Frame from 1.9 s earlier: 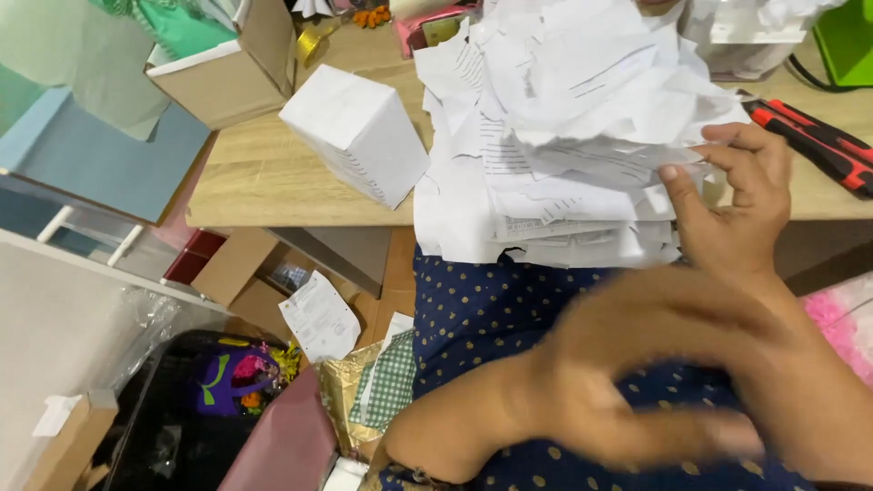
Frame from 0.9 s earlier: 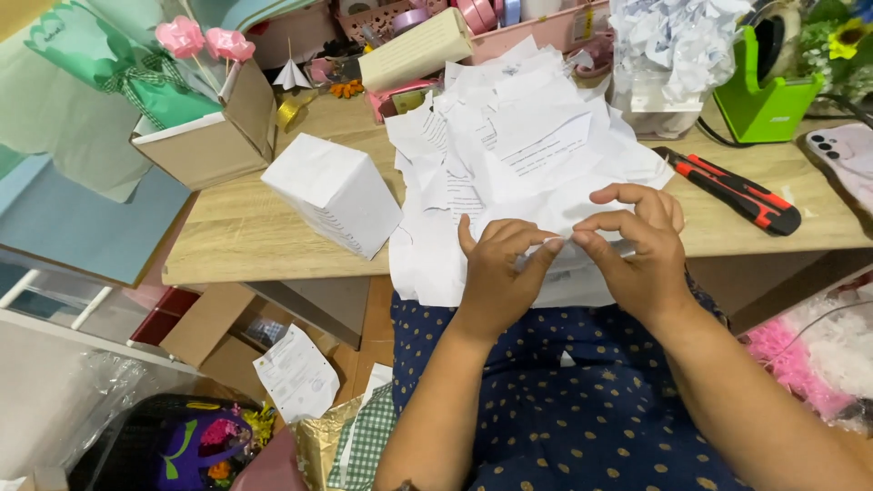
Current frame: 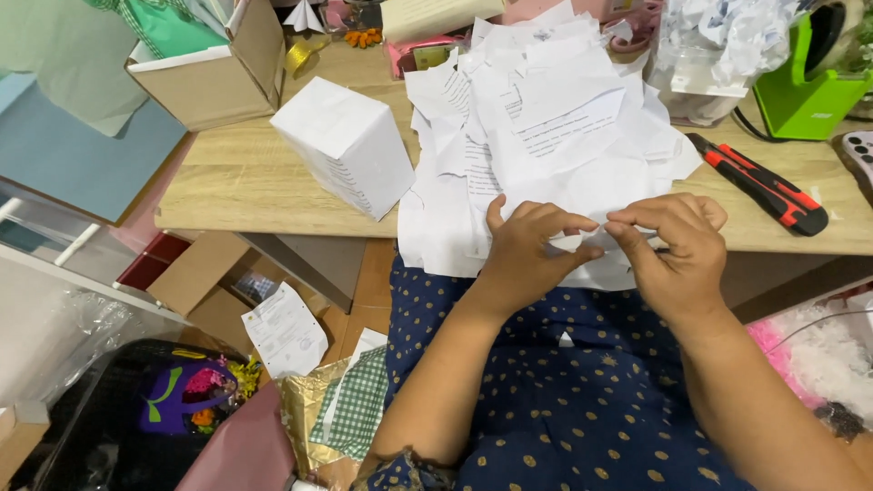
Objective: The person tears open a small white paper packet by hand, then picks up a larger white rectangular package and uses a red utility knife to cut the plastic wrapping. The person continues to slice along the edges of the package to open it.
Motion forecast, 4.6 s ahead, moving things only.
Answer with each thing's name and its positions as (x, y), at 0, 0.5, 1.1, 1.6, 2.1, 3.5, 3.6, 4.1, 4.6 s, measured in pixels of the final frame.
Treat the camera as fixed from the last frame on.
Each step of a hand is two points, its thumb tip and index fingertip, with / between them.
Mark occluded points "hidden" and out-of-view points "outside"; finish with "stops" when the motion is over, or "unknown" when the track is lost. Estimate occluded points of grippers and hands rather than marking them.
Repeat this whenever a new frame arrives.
torn white paper sheet: (587, 202) (591, 200) (593, 198) (573, 204) (551, 199) (549, 188) (551, 189) (540, 181) (533, 169)
left hand: (601, 255)/(592, 231) (603, 231)/(588, 239) (561, 231)/(570, 222) (545, 221)/(535, 228) (600, 223)/(606, 205) (581, 231)/(576, 253) (591, 231)/(579, 252) (565, 220)/(571, 250) (565, 209)/(573, 231)
right hand: (609, 220)/(613, 222) (608, 231)/(602, 229) (592, 292)/(591, 298) (662, 197)/(827, 135) (635, 217)/(707, 157) (618, 234)/(626, 229) (616, 235)/(623, 232) (607, 247)/(603, 259) (622, 255)/(605, 269)

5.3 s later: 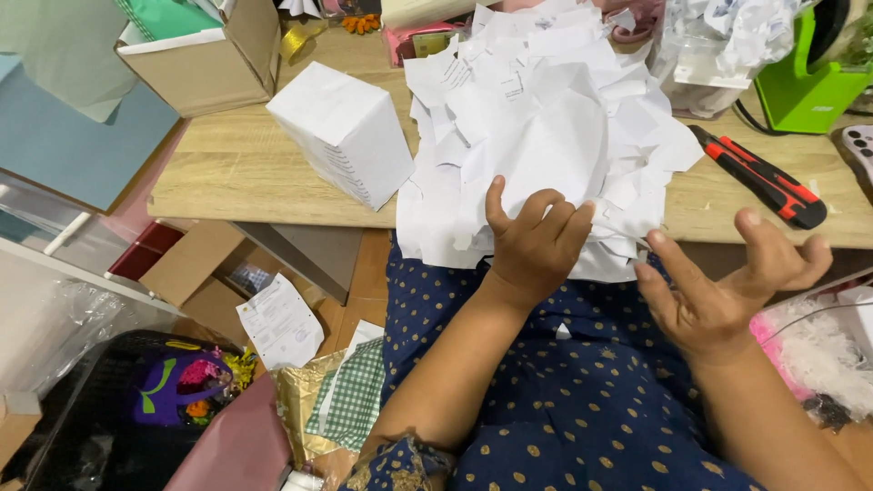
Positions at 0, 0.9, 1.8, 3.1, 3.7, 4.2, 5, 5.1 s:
torn white paper sheet: (535, 147) (552, 158) (564, 173) (557, 179) (547, 160) (523, 147) (518, 151) (528, 154)
left hand: (569, 198)/(584, 211) (592, 206)/(597, 216) (614, 223)/(605, 239) (609, 214)/(615, 222) (617, 237)/(586, 176) (593, 224)/(590, 191) (579, 215)/(579, 194) (573, 217)/(575, 193)
right hand: (641, 262)/(650, 232) (631, 235)/(641, 209) (625, 219)/(642, 193) (632, 228)/(621, 246) (618, 243)/(617, 233) (603, 250)/(605, 240) (625, 237)/(626, 235) (635, 234)/(635, 233)

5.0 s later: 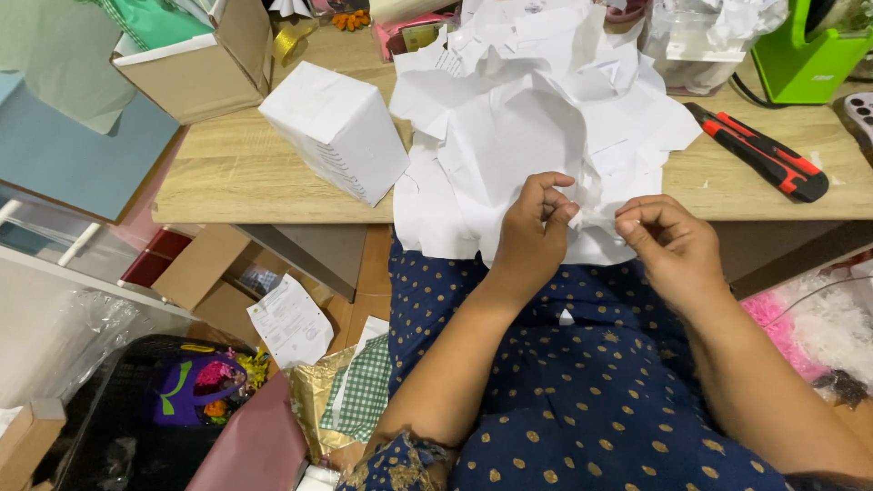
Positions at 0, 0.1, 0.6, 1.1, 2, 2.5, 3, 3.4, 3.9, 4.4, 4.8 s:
torn white paper sheet: (507, 143) (517, 145) (524, 143) (539, 159) (543, 156) (550, 157) (550, 146) (567, 149) (572, 153) (569, 163) (567, 160)
strip of clear tape with paper scraps: (600, 218) (608, 220) (613, 212) (612, 223) (688, 169) (646, 204) (635, 202) (637, 207) (646, 210) (682, 214) (705, 190)
left hand: (571, 204)/(570, 184) (566, 206)/(566, 182) (565, 206)/(573, 174) (579, 231)/(597, 190) (555, 216)/(594, 200) (575, 215)/(616, 199) (568, 215)/(597, 196) (571, 216)/(596, 207) (556, 222)/(588, 213) (539, 221)/(565, 204) (507, 218)/(543, 199)
right hand: (620, 223)/(621, 221) (630, 220)/(631, 219) (648, 210)/(647, 209) (637, 221)/(633, 224) (736, 166)/(748, 162) (645, 206)/(638, 198) (642, 203)/(649, 183) (646, 205)/(662, 174) (659, 203)/(694, 187) (675, 200)/(707, 181) (734, 187)/(750, 164)

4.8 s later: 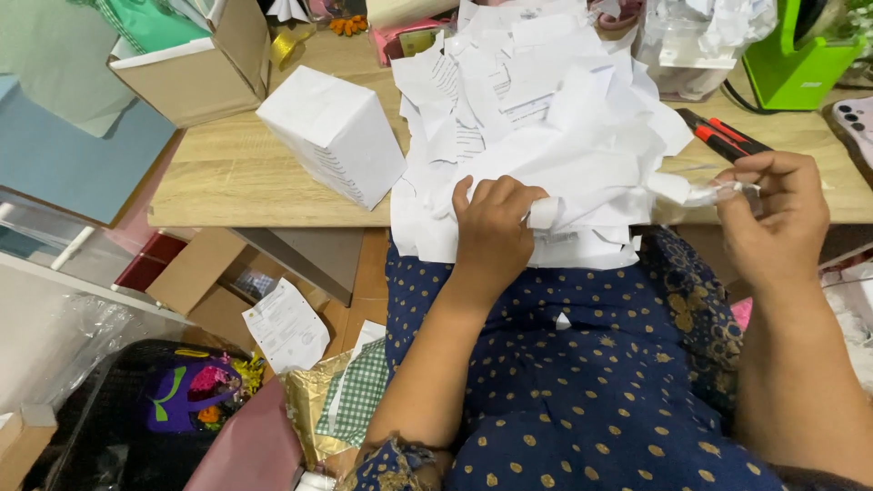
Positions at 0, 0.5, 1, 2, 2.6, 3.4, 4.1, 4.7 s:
torn white paper sheet: (566, 161) (553, 160) (551, 155) (533, 140) (554, 145) (587, 149) (580, 143) (504, 66)
strip of clear tape with paper scraps: (703, 191) (769, 170) (801, 172) hidden (627, 222) (689, 199) (730, 176) (716, 188)
left hand: (506, 219)/(542, 199) (473, 225)/(515, 196) (472, 230)/(518, 201) (465, 204)/(489, 189) (474, 230)/(516, 192) (525, 268)/(530, 243) (470, 200)/(470, 184) (480, 162)/(444, 161)
right hand: (730, 187)/(747, 165) (796, 177)/(814, 154) (831, 178)/(858, 142) unknown

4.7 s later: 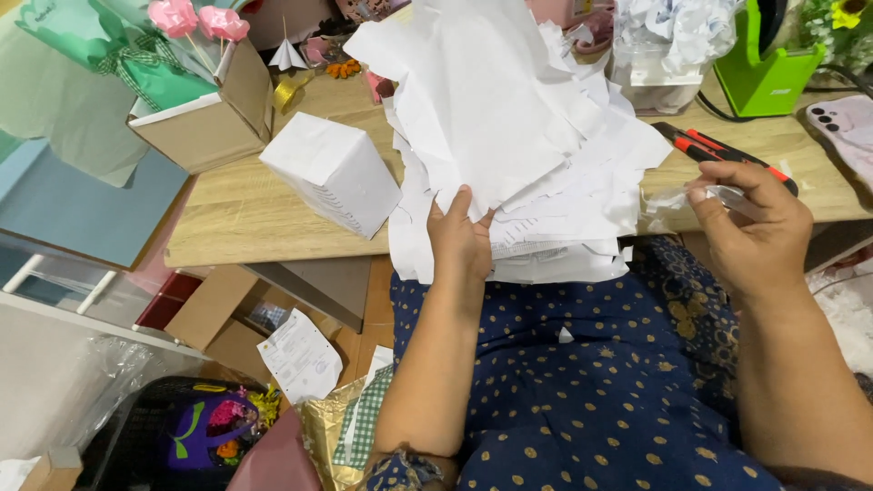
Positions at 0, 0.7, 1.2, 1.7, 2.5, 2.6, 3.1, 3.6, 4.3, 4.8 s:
torn white paper sheet: (477, 102) (542, 176) stops
strip of clear tape with paper scraps: (689, 199) (679, 205) (625, 227) (603, 245) (587, 244) (585, 243) (601, 246) (588, 244) (581, 236) (581, 241)
left hand: (465, 189)/(434, 190) (528, 207)/(447, 179) (611, 255)/(606, 226) (585, 250)/(596, 244) (575, 241)/(578, 233) (578, 245)/(580, 234) (604, 275)/(600, 232) (584, 253)/(590, 240) (563, 236)/(570, 233) (564, 240)/(564, 231)
right hand: (697, 191)/(707, 170) (657, 203)/(671, 170) (615, 232)/(646, 195) (604, 254)/(606, 223) (610, 239)/(608, 243) (602, 249)/(605, 239) (617, 229)/(625, 221) (603, 250)/(598, 234) (596, 282)/(594, 226) (611, 254)/(613, 226)

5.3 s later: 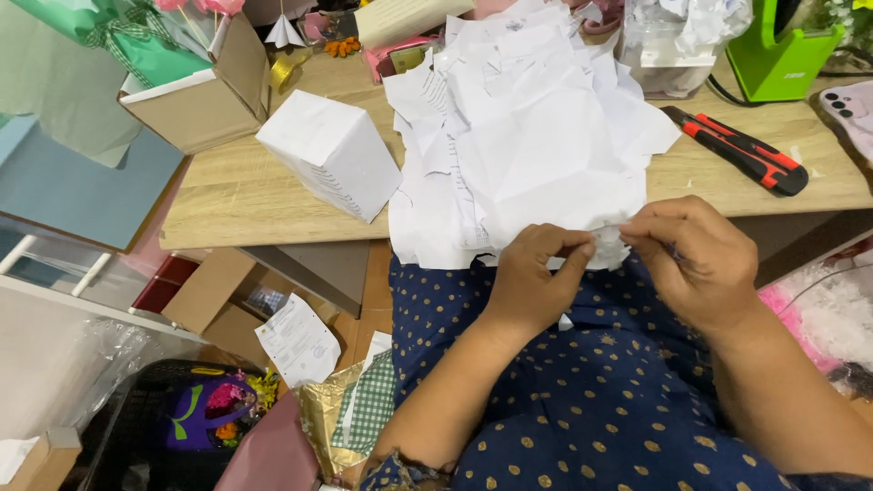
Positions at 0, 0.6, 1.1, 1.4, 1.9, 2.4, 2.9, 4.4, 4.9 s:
strip of clear tape with paper scraps: (608, 243) (602, 242) (586, 229) (589, 224) (600, 233) (599, 245) (614, 226) outside hidden
left hand: (587, 245)/(592, 240) (593, 242)/(596, 240) (572, 225)/(564, 235) (568, 226)/(560, 227) (586, 242)/(583, 243) (595, 252)/(595, 255) (599, 251)/(581, 207) (392, 182)/(344, 151) (381, 171)/(322, 151)
right hand: (627, 231)/(625, 226) (599, 230)/(597, 219) (586, 252)/(578, 246) (617, 233)/(624, 220) (607, 242)/(606, 234) (613, 246)/(595, 196) (611, 234)/(626, 195) outside (746, 25)/(743, 28)

